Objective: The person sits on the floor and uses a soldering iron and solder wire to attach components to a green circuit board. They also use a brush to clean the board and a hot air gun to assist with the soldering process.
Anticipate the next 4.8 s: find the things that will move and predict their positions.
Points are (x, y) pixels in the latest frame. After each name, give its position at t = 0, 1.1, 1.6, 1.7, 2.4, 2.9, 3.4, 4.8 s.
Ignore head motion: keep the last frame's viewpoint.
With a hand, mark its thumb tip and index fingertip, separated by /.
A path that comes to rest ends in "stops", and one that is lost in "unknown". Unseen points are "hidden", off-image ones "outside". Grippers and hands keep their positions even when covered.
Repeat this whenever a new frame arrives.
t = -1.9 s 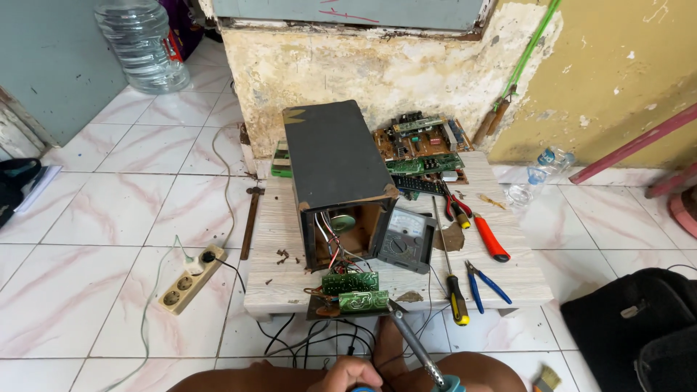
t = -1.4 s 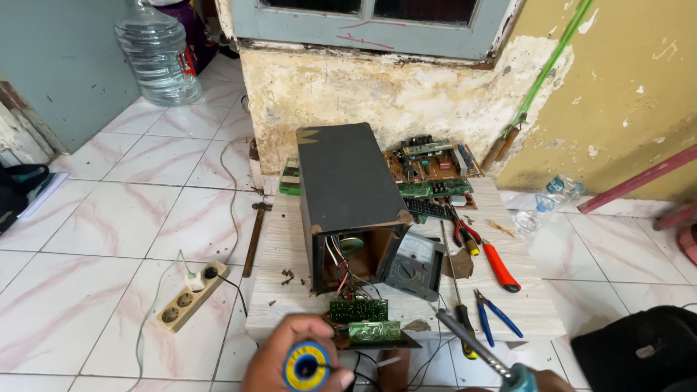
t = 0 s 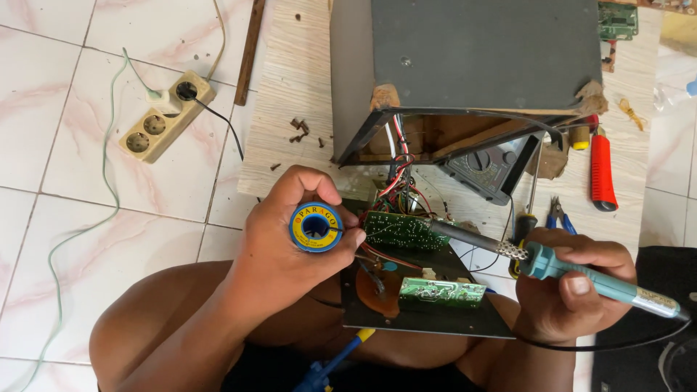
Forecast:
teal-handled soldering iron: (544, 262) (526, 259) (526, 259) (526, 260) (524, 261) (524, 260) (537, 265) (523, 264)
blue and yellow solder wire spool: (316, 228) (323, 226) (326, 228) (327, 229) (331, 230) stops
right hand: (574, 275)/(572, 261) (550, 266)/(555, 253) (554, 266)/(560, 254) (553, 267)/(560, 255) (547, 267)/(557, 256) (548, 267)/(556, 257) (562, 272)/(570, 261) (542, 272)/(554, 260)

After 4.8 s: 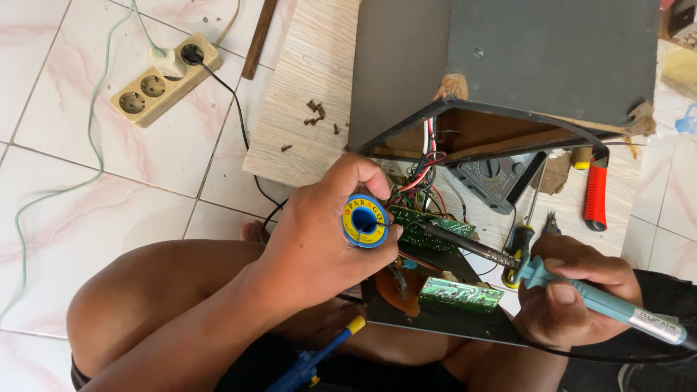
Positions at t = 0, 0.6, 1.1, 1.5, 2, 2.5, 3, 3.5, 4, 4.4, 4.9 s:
teal-handled soldering iron: (539, 274) (542, 277) (537, 278) (538, 277) (532, 276) (528, 277) (526, 278) (528, 278) (525, 280) (524, 281) (541, 283)
blue and yellow solder wire spool: (365, 221) (358, 221) (360, 223) (358, 222) (347, 217) stops
right hand: (558, 284)/(572, 273) (567, 291)/(578, 278) (561, 292)/(571, 278) (566, 292)/(573, 278) (553, 291)/(561, 278) (548, 293)/(553, 278) (548, 292)/(552, 277) (551, 293)/(553, 279) (548, 294)/(552, 282) (548, 295)/(551, 282) (564, 298)/(573, 287)

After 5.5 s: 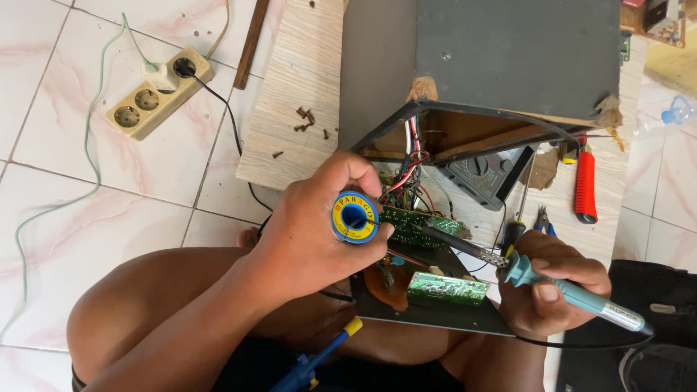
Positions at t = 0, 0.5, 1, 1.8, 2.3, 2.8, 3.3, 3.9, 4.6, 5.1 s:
teal-handled soldering iron: (523, 271) (519, 268) (518, 267) (519, 269) (519, 268) (546, 276) (527, 266) (519, 265) (571, 244) (544, 245)
blue and yellow solder wire spool: (354, 217) (359, 219) (362, 220) (360, 221) (358, 222) (346, 219) (344, 220) (339, 221) (335, 225) (332, 225)
left hand: (379, 237)/(369, 195) (381, 237)/(373, 194) (382, 235)/(372, 192) (383, 238)/(372, 194) (382, 237)/(373, 195) (374, 237)/(360, 195) (369, 237)/(358, 195) (365, 238)/(353, 196) (364, 238)/(349, 202) (362, 242)/(348, 201)
right hand: (544, 284)/(550, 271) (540, 283)/(547, 266) (539, 279)/(546, 265) (541, 283)/(547, 268) (541, 282)/(547, 267) (567, 287)/(572, 276) (551, 276)/(555, 266) (541, 279)/(550, 265) (604, 250)/(613, 239) (578, 251)/(580, 243)

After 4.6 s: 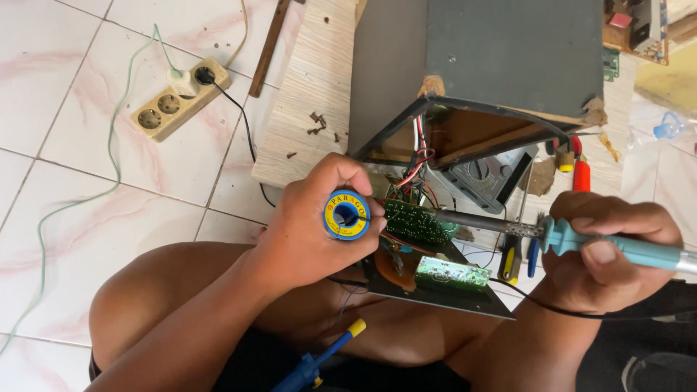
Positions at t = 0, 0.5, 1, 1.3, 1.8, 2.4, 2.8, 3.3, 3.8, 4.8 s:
teal-handled soldering iron: (564, 237) (540, 240) (516, 240) (512, 240) (511, 239) (511, 239) (516, 240) (509, 241) stops
right hand: (594, 242)/(603, 231) (571, 244)/(573, 236) (541, 245)/(545, 235) (535, 242)/(541, 235) (534, 241)/(538, 234) (532, 241)/(539, 235) (539, 245)/(545, 236) (534, 243)/(540, 237) (539, 249)/(546, 237) (532, 248)/(538, 239)

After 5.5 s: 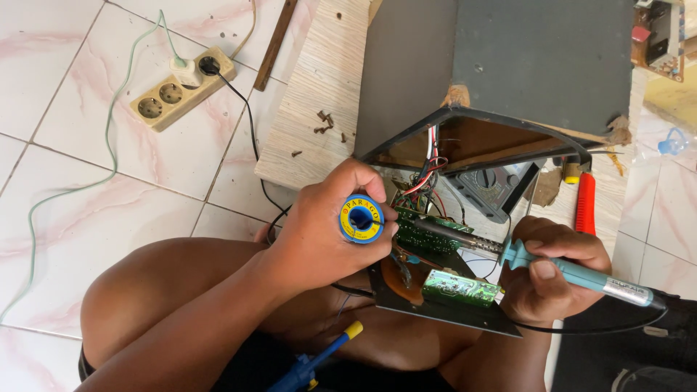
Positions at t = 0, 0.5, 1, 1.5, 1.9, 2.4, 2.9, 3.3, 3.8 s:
teal-handled soldering iron: (518, 255) (518, 255) (517, 254) (519, 255) (521, 256) (519, 254) (520, 254) (522, 255) outside
blue and yellow solder wire spool: (360, 219) (359, 219) (361, 219) (358, 220) (358, 220) (358, 219) (358, 219) (357, 220) (340, 189)
left hand: (385, 234)/(374, 200) (383, 234)/(371, 199) (384, 234)/(371, 201) (385, 234)/(371, 199) (384, 233)/(370, 199) (384, 233)/(369, 200) (383, 235)/(369, 200) (383, 235)/(369, 199) (361, 168)/(304, 135)
right hand: (540, 261)/(547, 252) (540, 260)/(547, 251) (539, 259)/(545, 251) (541, 261)/(547, 252) (545, 263)/(552, 252) (540, 261)/(546, 251) (544, 263)/(551, 252) (545, 264)/(552, 253) outside

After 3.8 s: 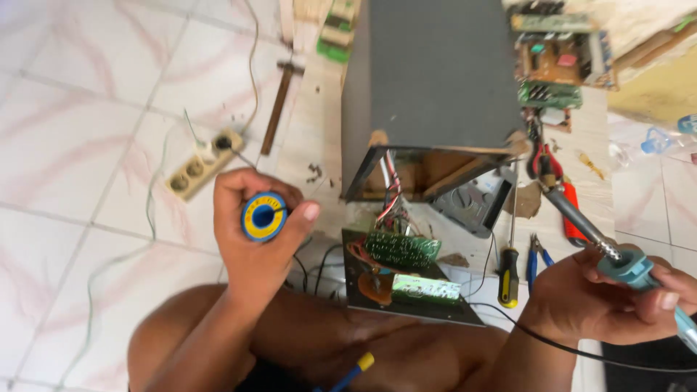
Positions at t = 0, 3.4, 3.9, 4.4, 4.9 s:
teal-handled soldering iron: (629, 268) outside (528, 298) (484, 284) (460, 279)
blue and yellow solder wire spool: (264, 217) (412, 90) stops
blue desoldering pump: (334, 388) outside (244, 282) (256, 291) (263, 276)
left hand: (311, 208)/(264, 191) outside (217, 371)/(269, 219) (270, 230)/(322, 271) (283, 308)/(273, 226)
right hand: (677, 304)/(663, 282) outside (559, 313)/(547, 293) (500, 292)/(506, 278) (476, 290)/(474, 279)

